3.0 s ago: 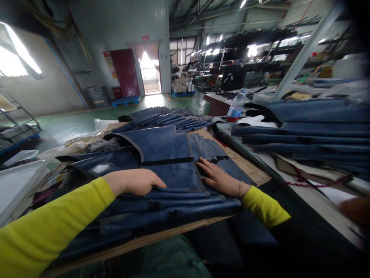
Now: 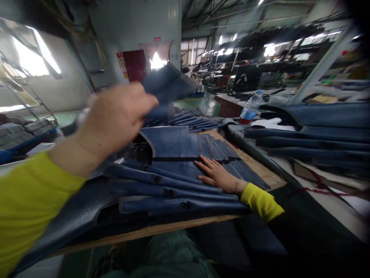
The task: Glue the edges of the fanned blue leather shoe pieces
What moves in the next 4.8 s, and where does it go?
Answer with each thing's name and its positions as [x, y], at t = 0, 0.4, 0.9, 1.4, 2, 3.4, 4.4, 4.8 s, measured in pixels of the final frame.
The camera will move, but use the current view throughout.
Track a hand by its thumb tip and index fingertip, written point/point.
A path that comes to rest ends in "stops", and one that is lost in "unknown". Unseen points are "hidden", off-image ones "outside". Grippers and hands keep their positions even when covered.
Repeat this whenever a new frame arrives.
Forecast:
blue leather shoe piece: [153, 94] [166, 157] [164, 157] [165, 157] [165, 157] [165, 157] hidden hidden
blue leather shoe piece: [81, 205] [81, 205] [81, 205] [81, 205] [28, 222] hidden [156, 151] [155, 157]
left hand: [154, 132]/[159, 130] [166, 178]/[176, 181] [169, 181]/[174, 184] [104, 213]/[108, 189] [58, 238]/[70, 218] unknown
right hand: [199, 178]/[195, 163] [199, 178]/[196, 163] [194, 169]/[190, 155] [189, 180]/[183, 165] [192, 177]/[186, 164] [156, 197]/[153, 182] [186, 136]/[183, 134] [180, 140]/[179, 140]

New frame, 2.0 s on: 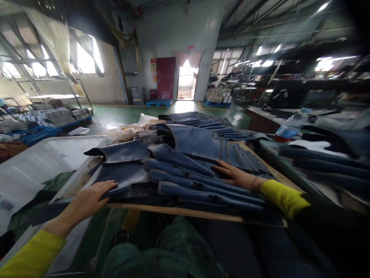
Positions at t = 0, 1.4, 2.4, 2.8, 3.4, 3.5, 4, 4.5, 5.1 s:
blue leather shoe piece: [116, 171] hidden [193, 149] [189, 155] [188, 153] [187, 152] [191, 152] [195, 154] [202, 156]
right hand: [220, 179]/[213, 167] [190, 184]/[187, 173] [218, 141]/[214, 139] [209, 144]/[208, 144] [209, 145]/[209, 145] [210, 146]/[211, 144] [222, 159]/[222, 159] [234, 168]/[241, 176] [237, 181]/[240, 185]

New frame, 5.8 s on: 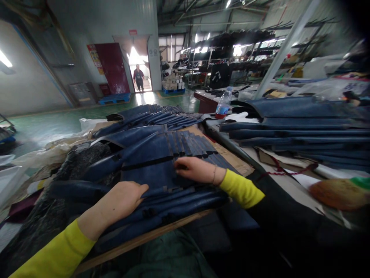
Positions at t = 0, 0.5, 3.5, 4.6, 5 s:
blue leather shoe piece: [142, 164] [141, 164] [132, 167] stops
amber glue bottle with green nozzle: [339, 194] [339, 194] [196, 126] [175, 125] [176, 126]
right hand: [180, 168]/[176, 166] [177, 181]/[175, 173] [201, 122]/[203, 110] [179, 127]/[179, 114] [179, 128]/[179, 115]

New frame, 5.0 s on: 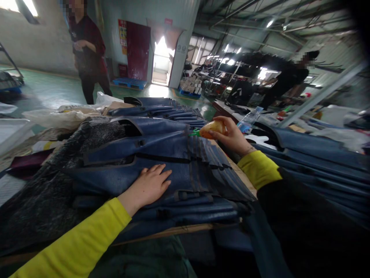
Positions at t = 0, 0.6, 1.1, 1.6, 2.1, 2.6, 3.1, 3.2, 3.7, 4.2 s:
amber glue bottle with green nozzle: [212, 130] [210, 135] [210, 142] [212, 147] [214, 150] [215, 158] [220, 169] [220, 171] [223, 173] [219, 173]
right hand: [210, 133]/[213, 120] [208, 138]/[210, 126] [209, 140]/[210, 131] [212, 143]/[210, 135] [214, 147]/[211, 137] [216, 155]/[212, 144] [221, 166]/[215, 154] [222, 167]/[215, 155] [225, 166]/[217, 156] [221, 171]/[215, 158]

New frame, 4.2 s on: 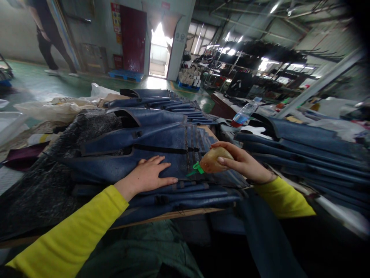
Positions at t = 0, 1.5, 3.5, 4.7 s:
amber glue bottle with green nozzle: [215, 161] [210, 148] hidden hidden
right hand: [217, 159]/[212, 147] [210, 154]/[211, 140] unknown

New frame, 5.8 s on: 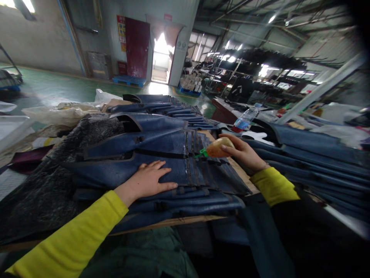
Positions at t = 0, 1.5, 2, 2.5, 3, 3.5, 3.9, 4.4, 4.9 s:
amber glue bottle with green nozzle: [220, 148] [227, 170] [223, 167] [220, 162] [219, 153] [215, 148] [213, 142] stops
right hand: [220, 147]/[218, 136] [231, 168]/[223, 155] [225, 171]/[222, 154] [222, 168]/[220, 150] [220, 161]/[221, 144] [216, 155]/[216, 139] [212, 149]/[213, 134] [209, 144]/[210, 130] [212, 145]/[213, 131]

